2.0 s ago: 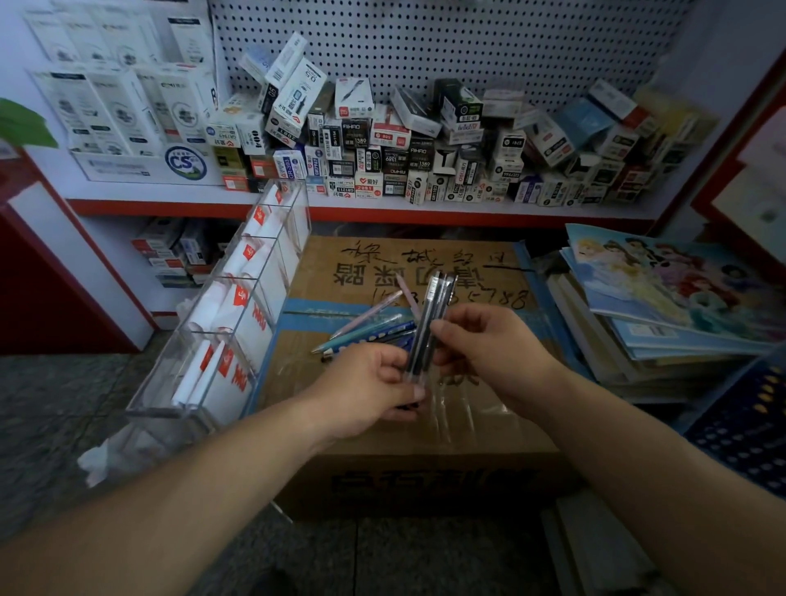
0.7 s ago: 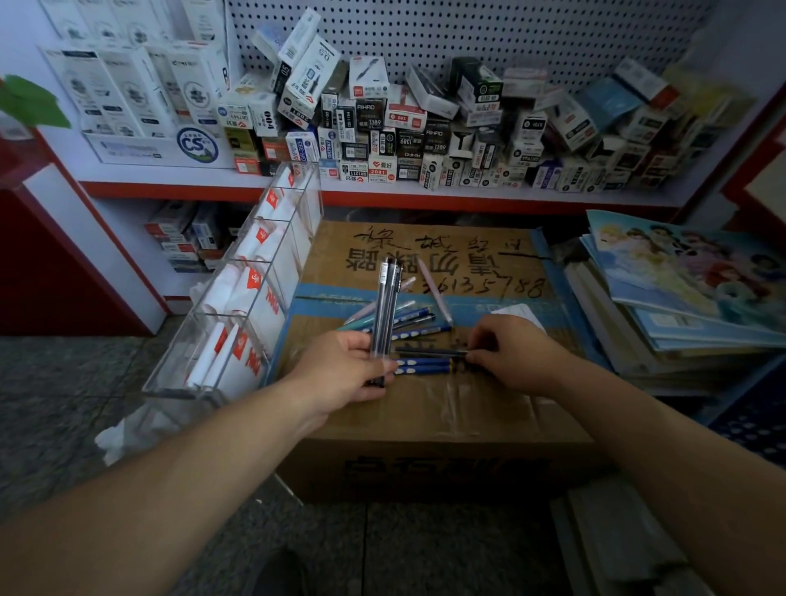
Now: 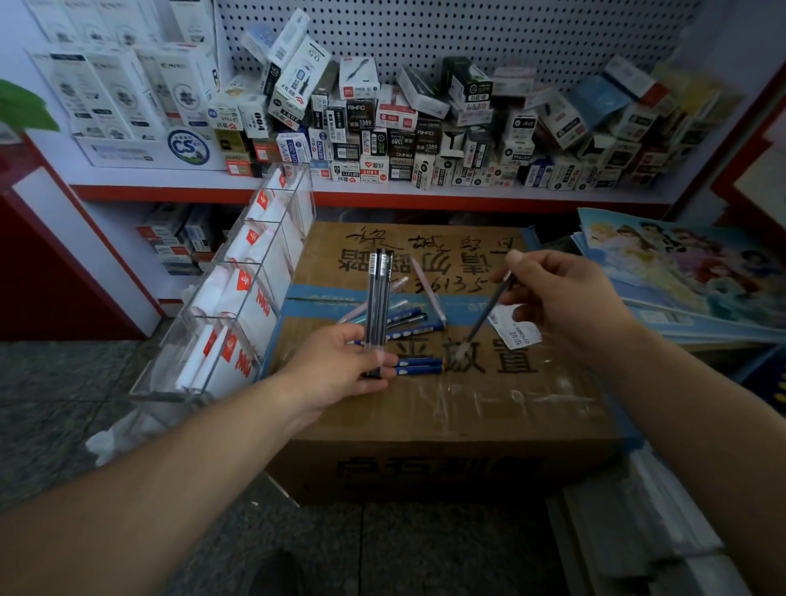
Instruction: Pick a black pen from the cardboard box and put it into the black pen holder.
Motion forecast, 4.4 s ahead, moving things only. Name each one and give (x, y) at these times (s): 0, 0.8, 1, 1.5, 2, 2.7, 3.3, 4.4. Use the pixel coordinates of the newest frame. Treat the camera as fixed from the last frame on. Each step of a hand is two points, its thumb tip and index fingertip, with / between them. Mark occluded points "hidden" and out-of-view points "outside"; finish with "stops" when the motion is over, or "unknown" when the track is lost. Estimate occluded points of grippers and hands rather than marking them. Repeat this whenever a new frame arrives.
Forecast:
bunch of black pens: (377, 312) (399, 322) (356, 302) (345, 302) (345, 302) (446, 290) outside outside
black pen: (486, 315) (412, 316) hidden hidden hidden hidden hidden hidden
black pen: (407, 324) hidden hidden hidden (396, 333) (545, 295) hidden hidden
dark blue dotted pen: (409, 333) (409, 333) (409, 333) (383, 338) (385, 340) (385, 340) (385, 340) hidden
left hand: (386, 357)/(390, 336) (401, 382)/(405, 357) (370, 360)/(369, 338) (359, 354)/(358, 332) (357, 355)/(356, 334) (448, 355)/(453, 328) outside unknown
right hand: (510, 254)/(499, 276) (428, 260)/(421, 287) (426, 308)/(423, 306) (407, 328)/(405, 320) (410, 334)/(411, 324) (566, 271)/(570, 275) unknown

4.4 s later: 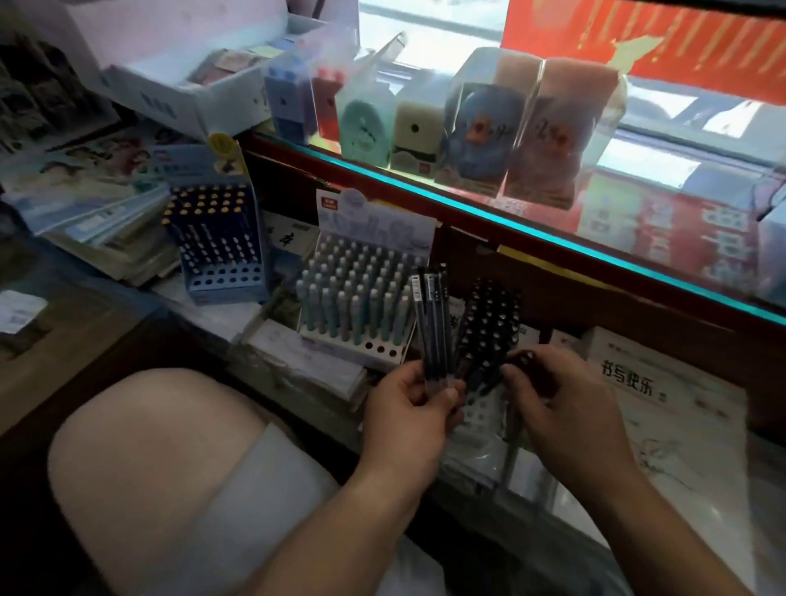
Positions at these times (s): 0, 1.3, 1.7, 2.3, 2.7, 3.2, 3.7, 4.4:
bunch of black pens: (434, 332) (486, 361) (436, 346) (447, 351) (472, 358) (398, 336) (401, 340) (406, 341)
black pen: hidden hidden (528, 358) (504, 382) hidden hidden hidden hidden
left hand: (452, 388)/(460, 367) (478, 430)/(489, 406) (445, 407)/(449, 385) (461, 415)/(465, 394) (472, 433)/(478, 405) (422, 389)/(414, 367) (426, 396)/(429, 376) (428, 395)/(431, 374)
right hand: (506, 370)/(503, 366) (518, 341)/(516, 329) (537, 348)/(544, 336) (506, 373)/(520, 351) (479, 324)/(476, 316) (491, 352)/(489, 335) (472, 364)/(471, 349) (471, 367)/(471, 355)

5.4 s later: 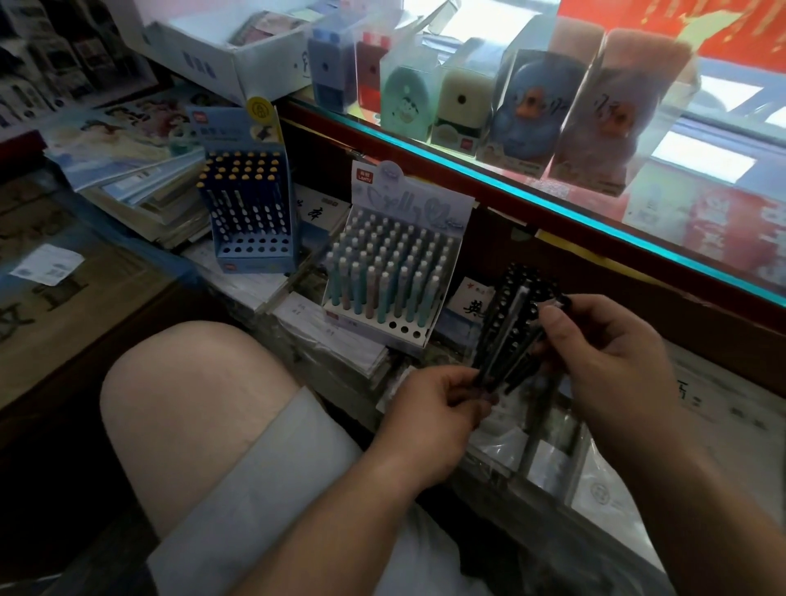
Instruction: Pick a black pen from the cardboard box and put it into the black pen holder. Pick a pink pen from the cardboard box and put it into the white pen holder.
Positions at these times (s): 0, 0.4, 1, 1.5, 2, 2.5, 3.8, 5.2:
bunch of black pens: (502, 339) (445, 319) (483, 326) (504, 345) (556, 362) (524, 381) hidden hidden
black pen: (531, 344) (541, 360) (506, 382) hidden hidden hidden hidden hidden
left hand: (482, 404)/(493, 383) (447, 368)/(441, 358) (459, 373)/(458, 366) (475, 389)/(476, 374) (477, 390)/(472, 373) (481, 390)/(471, 374) (182, 212)/(150, 162) outside
right hand: (552, 311)/(536, 313) (556, 341)/(561, 327) (508, 382)/(508, 363) (501, 370)/(520, 358) (598, 335)/(587, 328) (526, 376)/(524, 362) (227, 294)/(240, 201) outside

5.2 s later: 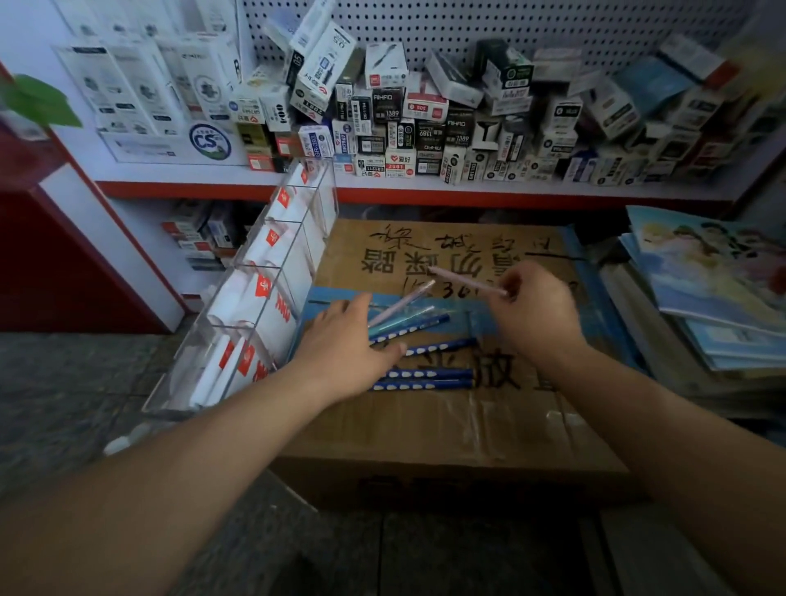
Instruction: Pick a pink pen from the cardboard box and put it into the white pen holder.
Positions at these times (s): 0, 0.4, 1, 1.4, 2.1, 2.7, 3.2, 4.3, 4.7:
pink pen: (469, 283) (415, 304) (365, 317) (371, 307) (380, 323) (363, 324) (376, 311) hidden hidden
pink pen: (398, 306) (398, 306) (397, 306) (431, 275) (392, 322) (376, 325) (389, 311) hidden hidden
light teal pen: (399, 322) (399, 322) (399, 322) (399, 322) (402, 323) (405, 324) (426, 293) hidden hidden
left hand: (408, 343)/(373, 289) (408, 336)/(418, 326) (374, 348)/(375, 333) (375, 345)/(383, 325) (389, 358)/(395, 331) (378, 351)/(379, 324) (395, 340)/(395, 311) unknown
right hand: (493, 286)/(499, 290) (438, 289)/(433, 276) (438, 295)/(421, 288) (454, 267)/(454, 263) (409, 275)/(402, 277) (421, 322)/(416, 310) (445, 283)/(448, 287) unknown

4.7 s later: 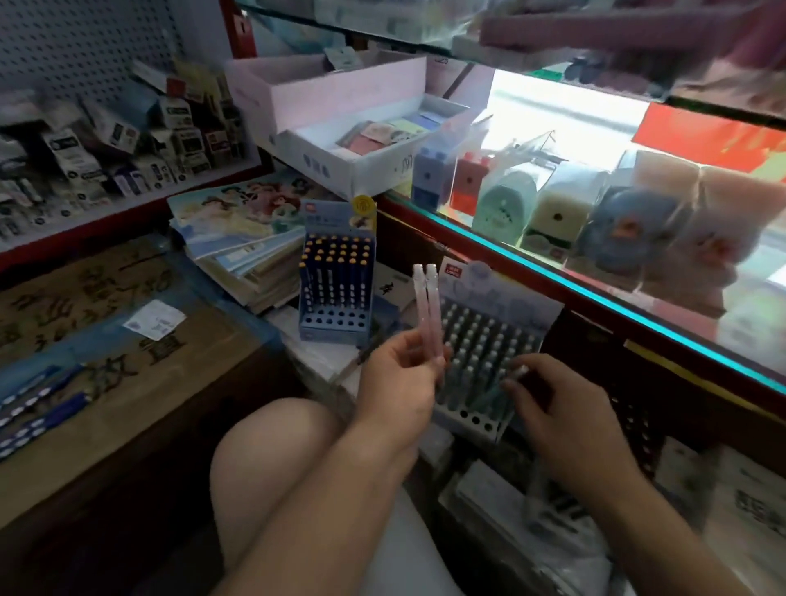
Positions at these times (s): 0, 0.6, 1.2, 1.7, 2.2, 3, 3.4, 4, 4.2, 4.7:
pink pen: (422, 320) (426, 343) (433, 345) (439, 347) (481, 362) (460, 352) (472, 355) (535, 370) (530, 387) (513, 399)
pink pen: (435, 320) (438, 343) (443, 346) (449, 348) (498, 368) (496, 404) (491, 399) hidden hidden hidden
light teal pen: (497, 388) (483, 390) (472, 399) (474, 392) hidden hidden hidden hidden hidden hidden
left hand: (442, 356)/(452, 335) (439, 382)/(448, 359) (445, 385)/(453, 363) (446, 387)/(454, 363) (469, 409)/(481, 382) (461, 394)/(458, 376) (465, 398)/(464, 380) (485, 392)/(475, 373) (456, 349)/(436, 336) (466, 364)/(439, 323)
right hand: (503, 386)/(501, 374) (485, 382)/(484, 375) (475, 384)/(481, 367) (480, 369)/(483, 361) (515, 337)/(506, 327) (498, 384)/(496, 376) (489, 384)/(490, 371) (562, 335)/(561, 326) (540, 369)/(544, 357) (516, 384)/(515, 371)

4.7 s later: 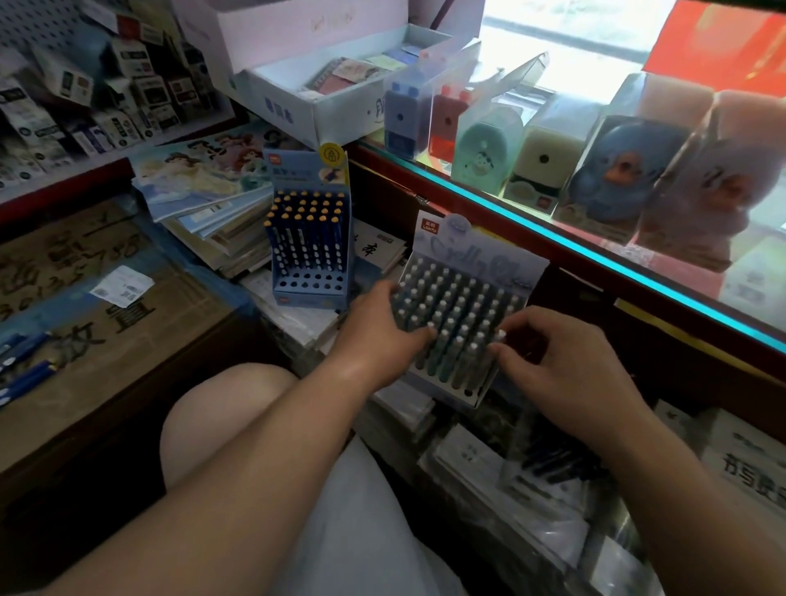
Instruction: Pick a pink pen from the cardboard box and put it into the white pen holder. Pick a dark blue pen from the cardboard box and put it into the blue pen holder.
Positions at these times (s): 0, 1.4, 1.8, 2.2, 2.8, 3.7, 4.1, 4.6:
dark blue dotted pen: (21, 353) (21, 353) (21, 353) (21, 353) (49, 359) (88, 367) outside outside
dark blue dotted pen: (23, 386) (23, 386) (23, 386) (8, 400) outside outside outside outside
dark blue dotted pen: (23, 380) (23, 380) (23, 380) (4, 394) outside outside stops
left hand: (438, 327)/(412, 283) (177, 260)/(155, 246) outside outside outside outside outside outside
right hand: (489, 347)/(488, 333) (250, 300)/(243, 283) (45, 382)/(7, 330) (11, 396)/outside (12, 380)/(11, 361) (32, 365)/(51, 322) outside (6, 375)/outside

